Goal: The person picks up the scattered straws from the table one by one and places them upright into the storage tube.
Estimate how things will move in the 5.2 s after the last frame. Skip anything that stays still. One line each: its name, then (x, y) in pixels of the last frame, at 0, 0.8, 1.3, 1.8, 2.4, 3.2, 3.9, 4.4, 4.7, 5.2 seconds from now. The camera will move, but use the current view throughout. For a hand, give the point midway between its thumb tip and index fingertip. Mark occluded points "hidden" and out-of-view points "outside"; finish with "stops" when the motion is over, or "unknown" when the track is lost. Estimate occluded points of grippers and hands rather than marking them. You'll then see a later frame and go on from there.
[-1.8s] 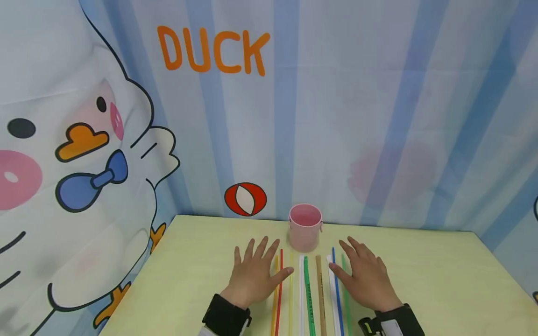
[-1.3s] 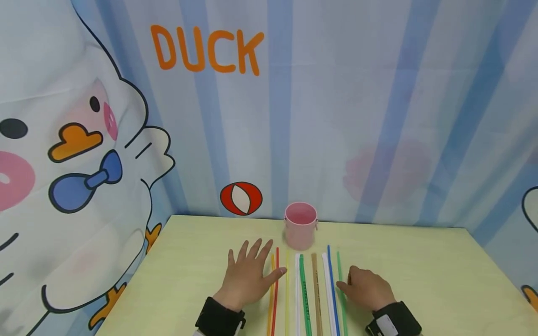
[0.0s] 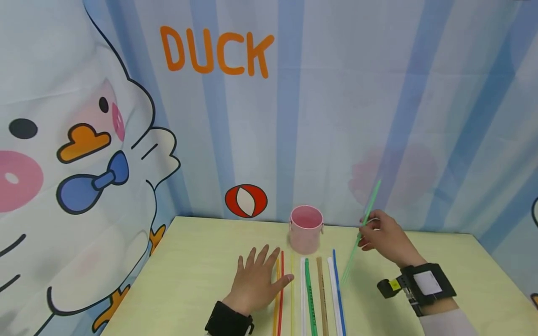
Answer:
light green straw: (361, 233) (342, 180) (323, 196) (324, 202) stops
right hand: (353, 219) (336, 177) (316, 195) (316, 204) (326, 203) (345, 237) (341, 248) stops

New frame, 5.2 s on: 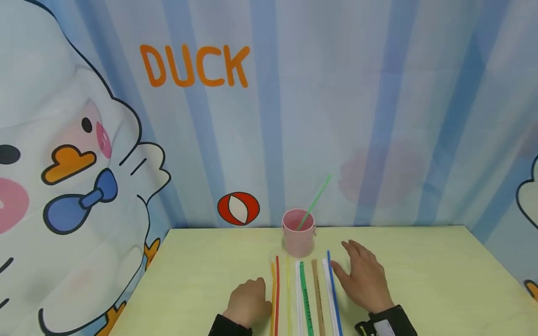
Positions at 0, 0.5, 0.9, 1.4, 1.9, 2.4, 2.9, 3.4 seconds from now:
orange straw: (273, 298) (265, 292) (254, 279) (261, 240) (263, 199) (269, 193) (277, 209) (278, 216)
left hand: (265, 289) (263, 288) (257, 266) (262, 225) (262, 191) (269, 188) (281, 209) (282, 214)

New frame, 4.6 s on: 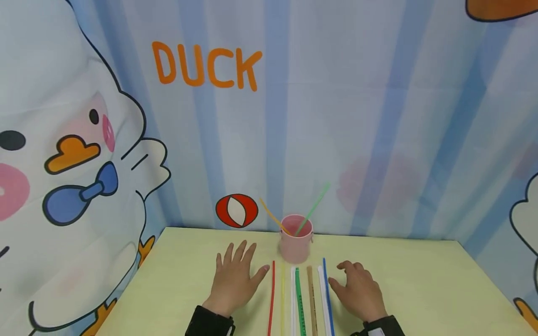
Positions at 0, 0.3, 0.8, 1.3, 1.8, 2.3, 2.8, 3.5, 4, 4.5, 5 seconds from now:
blue straw: (328, 297) (328, 297) (329, 299) (336, 297) (346, 282) (350, 255) (357, 208) (329, 211) (323, 215) stops
left hand: (262, 250) (262, 250) (264, 252) (268, 256) (268, 258) (269, 264) (270, 267) (270, 268) (272, 278) (271, 286) (268, 291)
right hand: (329, 267) (327, 279) (327, 286) (332, 291) (339, 271) (343, 236) (351, 199) (325, 207) (313, 217) (319, 224) (336, 236)

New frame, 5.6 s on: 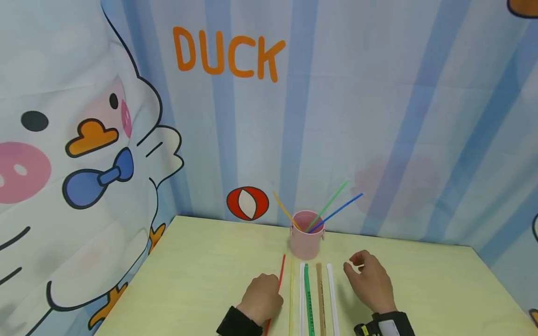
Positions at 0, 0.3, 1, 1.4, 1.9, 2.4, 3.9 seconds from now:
red straw: (277, 295) (275, 291) (279, 260) (279, 214) (271, 196) (277, 206) (285, 209)
left hand: (275, 286) (273, 285) (277, 252) (278, 217) (277, 199) (279, 206) (278, 244)
right hand: (342, 256) (340, 258) (340, 259) (340, 258) (339, 258) (338, 259) (332, 272)

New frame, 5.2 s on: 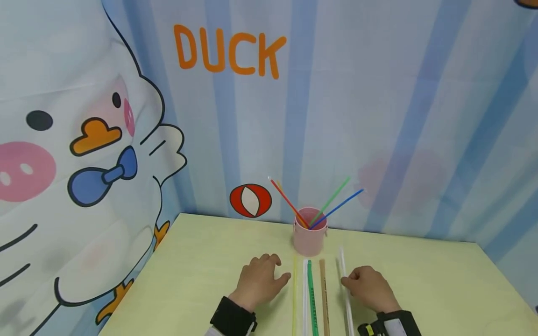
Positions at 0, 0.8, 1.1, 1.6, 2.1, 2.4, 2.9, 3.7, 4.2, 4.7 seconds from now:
white wrapped straw: (346, 292) (364, 226) (365, 204) (343, 210) (338, 214) stops
yellow straw: (295, 296) (295, 296) (295, 296) (295, 296) (295, 296) (295, 296) (295, 296) (292, 292) (287, 290) (280, 278)
left hand: (283, 264) (287, 272) (290, 274) (290, 276) (291, 279) (292, 280) (291, 289) (287, 289) (282, 288) (276, 277)
right hand: (340, 276) (362, 214) (362, 196) (342, 203) (331, 214) (327, 218) (329, 225) (346, 251) (342, 257) (340, 257)

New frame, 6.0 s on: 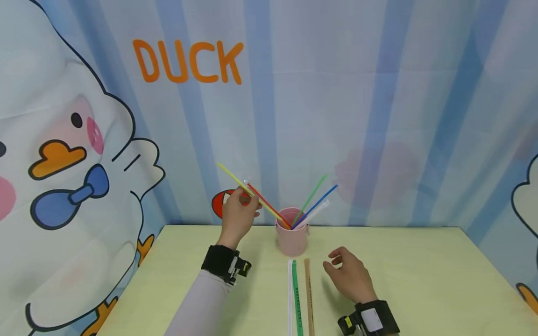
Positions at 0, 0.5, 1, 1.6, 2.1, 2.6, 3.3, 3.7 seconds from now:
yellow straw: (253, 196) (262, 204) (267, 207) stops
left hand: (258, 194) (270, 208) (276, 215) (273, 227) (270, 254) (274, 263) stops
right hand: (323, 253) (323, 253) (322, 253) (322, 252) (322, 251) (312, 263) (306, 284) (308, 285)

